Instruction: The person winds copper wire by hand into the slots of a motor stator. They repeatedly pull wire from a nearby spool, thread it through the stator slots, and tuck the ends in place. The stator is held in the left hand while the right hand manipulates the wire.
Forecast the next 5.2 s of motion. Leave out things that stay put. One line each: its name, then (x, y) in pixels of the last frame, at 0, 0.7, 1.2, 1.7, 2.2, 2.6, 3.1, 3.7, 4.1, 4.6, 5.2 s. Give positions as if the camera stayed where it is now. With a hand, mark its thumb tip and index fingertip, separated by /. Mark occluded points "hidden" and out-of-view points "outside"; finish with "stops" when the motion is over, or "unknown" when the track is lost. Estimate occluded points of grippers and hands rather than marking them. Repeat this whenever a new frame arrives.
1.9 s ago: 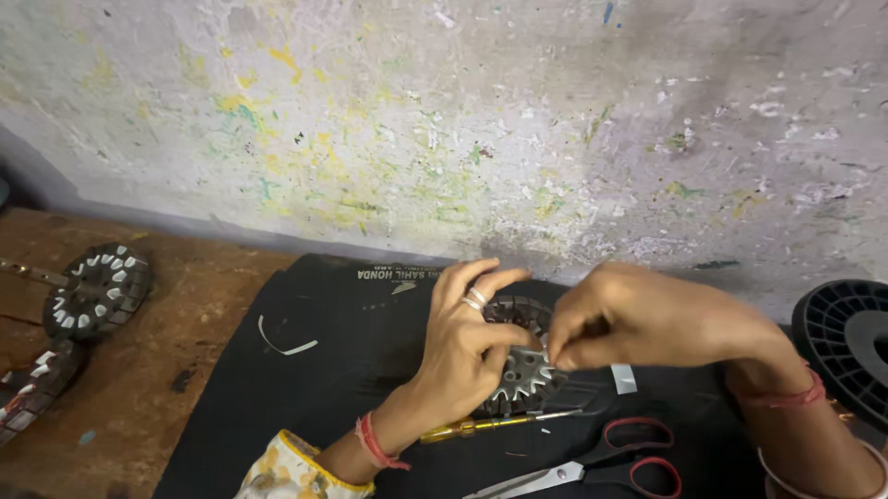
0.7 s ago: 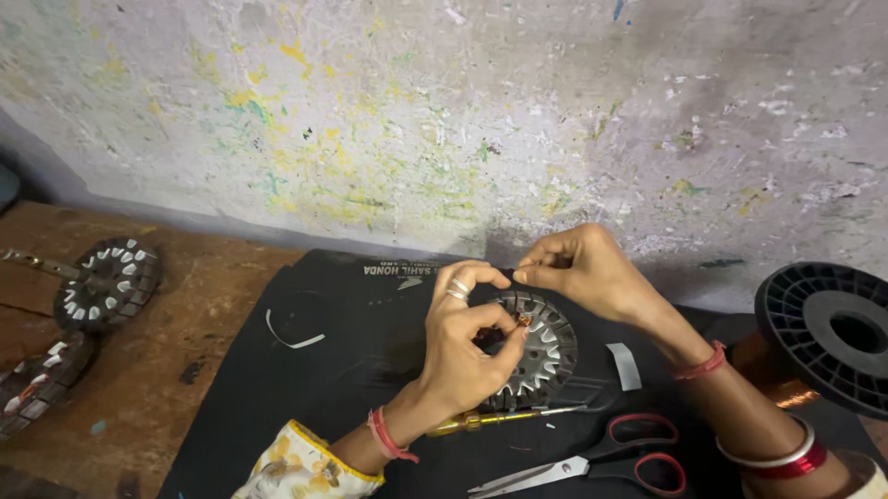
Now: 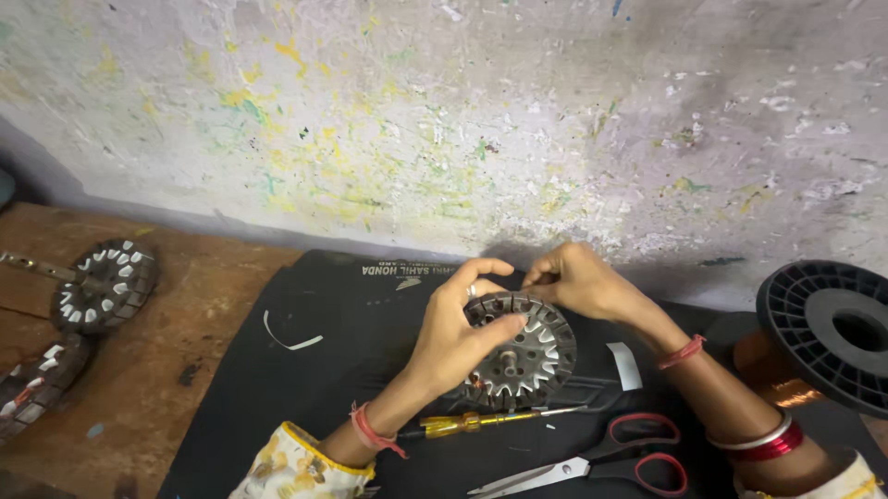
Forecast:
black spool of copper wire: (816, 347) (816, 347) (816, 347) (816, 347) (816, 347) (776, 346) (801, 329) (761, 333) (801, 322) stops
thin copper wire strand: (524, 288) (552, 294) (545, 304) (546, 368) (538, 362) hidden hidden hidden (526, 298) (516, 290) (505, 297)
left hand: (521, 322)/(512, 272) (524, 330)/(523, 311) (523, 327)/(521, 304) (515, 332)/(521, 296) (507, 359)/(515, 350) (507, 360)/(510, 357) (495, 370)/(495, 371) (496, 377)/(489, 375) (505, 335)/(502, 318) (513, 340)/(514, 317) (513, 334)/(514, 315)
right hand: (532, 295)/(526, 292) (564, 290)/(558, 282) (550, 303)/(548, 294) (572, 377)/(541, 367) (637, 314)/(626, 287) (717, 263)/(813, 266) (742, 306)/(823, 253) (684, 334)/(701, 263) (539, 288)/(536, 284) (514, 273)/(514, 268) (501, 284)/(505, 279)

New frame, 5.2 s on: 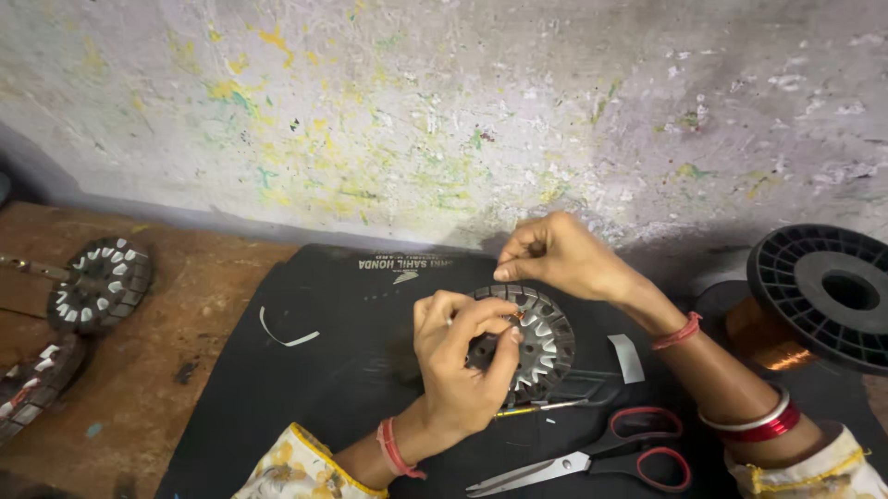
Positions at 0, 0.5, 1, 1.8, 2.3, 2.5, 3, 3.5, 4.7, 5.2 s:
thin copper wire strand: (505, 290) (515, 291) (519, 284) (547, 280) (557, 298) (564, 319) (561, 372) (537, 343) (516, 287) (523, 286)
left hand: (513, 329)/(513, 308) (514, 316)/(503, 307) (521, 310)/(504, 250) (526, 322)/(518, 272) (529, 322)/(522, 273) (529, 323)/(521, 276) (528, 326)/(527, 273) (520, 338)/(533, 337) (523, 324)/(497, 258) (524, 311)/(497, 254)
right hand: (501, 276)/(505, 272) (518, 286)/(520, 281) (524, 290)/(522, 282) (556, 276)/(555, 265) (570, 295)/(560, 289) (578, 323)/(558, 313) (588, 377)/(555, 375) (556, 347)/(532, 338) (530, 289)/(517, 286) (533, 292)/(523, 292)

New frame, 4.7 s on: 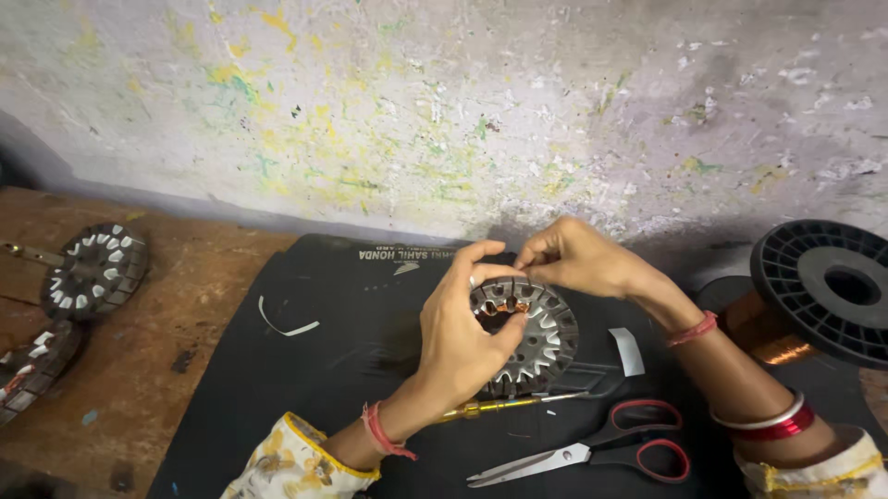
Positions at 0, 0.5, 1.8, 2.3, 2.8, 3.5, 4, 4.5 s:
round slotted motor stator: (519, 338) (517, 338) (517, 339) (513, 337) (505, 335) (503, 329) (497, 325) (503, 322)
black spool of copper wire: (805, 302) (805, 302) (805, 302) (805, 302) (754, 317) (765, 292) (844, 335) (864, 314)
thin copper wire strand: (515, 277) (522, 276) (552, 351) (539, 340) hidden hidden hidden (567, 313)
left hand: (522, 313)/(497, 247) (523, 301)/(497, 243) (528, 313)/(515, 264) (522, 334)/(525, 331) (513, 355)/(520, 344) (517, 362)/(524, 357) (531, 360)/(526, 362) (526, 323)/(525, 321)
right hand: (529, 280)/(516, 277) (532, 283)/(522, 283) (574, 355)/(541, 349) (567, 349)/(539, 343) (692, 235)/(766, 231) (708, 257)/(770, 192) (736, 303)/(747, 227) (580, 297)/(579, 287)

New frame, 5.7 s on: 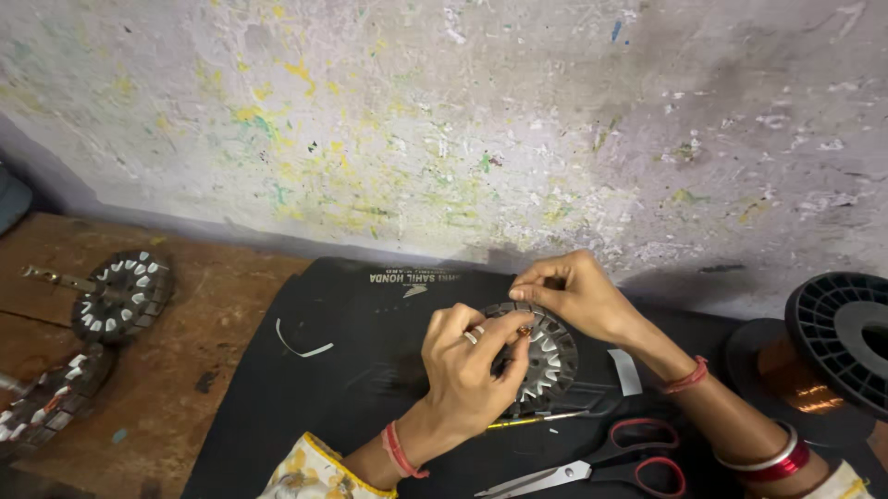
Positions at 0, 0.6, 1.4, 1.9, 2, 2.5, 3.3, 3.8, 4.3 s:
black spool of copper wire: (821, 352) (821, 352) (821, 352) (821, 352) (821, 352) (821, 352) (821, 352) (821, 352) outside
thin copper wire strand: (518, 305) (516, 300) (548, 299) (550, 330) (549, 342) (555, 376) (599, 358) (601, 361) (639, 363)
left hand: (524, 339)/(529, 318) (529, 330)/(509, 263) (531, 337)/(524, 290) (530, 337)/(526, 289) (529, 338)/(519, 289) (517, 342)/(526, 302) (540, 357)/(534, 354) (535, 362)/(530, 359) (538, 369)/(535, 365)
right hand: (521, 293)/(514, 294) (524, 304)/(519, 303) (558, 294)/(568, 285) (566, 334)/(553, 324) (568, 353)/(552, 338) (591, 406)/(544, 378) (663, 356)/(651, 347) (687, 371)/(681, 354) (760, 385)/(744, 357)

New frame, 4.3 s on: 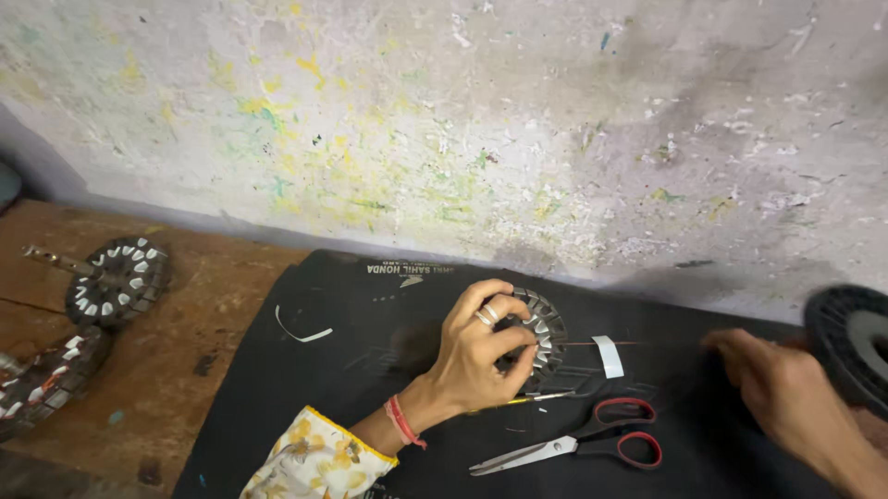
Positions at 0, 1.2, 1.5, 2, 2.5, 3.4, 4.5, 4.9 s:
black spool of copper wire: (849, 353) (752, 396) (789, 351) (779, 324) (794, 321) stops
thin copper wire strand: (622, 342) hidden hidden hidden hidden (520, 266) (519, 278) (528, 278)
left hand: (531, 346)/(528, 342) (552, 398)/(516, 399) (558, 402)/(516, 401) (555, 409)/(517, 404) (535, 397)/(514, 396) (512, 325)/(506, 305) (486, 347)/(483, 324) (529, 307)/(537, 279)
right hand: (728, 362)/(715, 337) (698, 344)/(796, 297) (722, 353)/(767, 275) (746, 323)/(783, 245) (699, 375)/(688, 266) (527, 250)/(530, 253) (528, 267)/(527, 268) (538, 270)/(533, 270)

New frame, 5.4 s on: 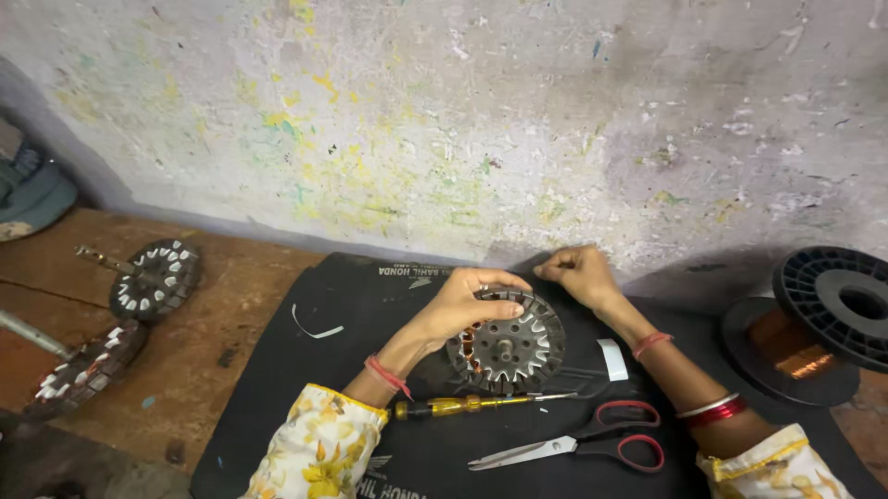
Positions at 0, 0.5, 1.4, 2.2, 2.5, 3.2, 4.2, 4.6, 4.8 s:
thin copper wire strand: (534, 276) (542, 278) hidden (513, 310) (513, 312) (510, 313) (512, 314) hidden hidden
left hand: (517, 313)/(529, 293) (515, 315)/(520, 284) (507, 328)/(512, 282) (493, 312)/(498, 301) (491, 314)/(498, 302) (504, 315)/(492, 308) (507, 311)/(493, 277) (505, 310)/(499, 296) (504, 309)/(499, 295)
right hand: (541, 272)/(541, 271) (551, 270)/(558, 266) (537, 269)/(533, 255) (521, 323)/(527, 309) (521, 324)/(525, 312) (530, 326)/(520, 316) (522, 323)/(524, 311) (540, 312)/(550, 287) (537, 313)/(548, 289)

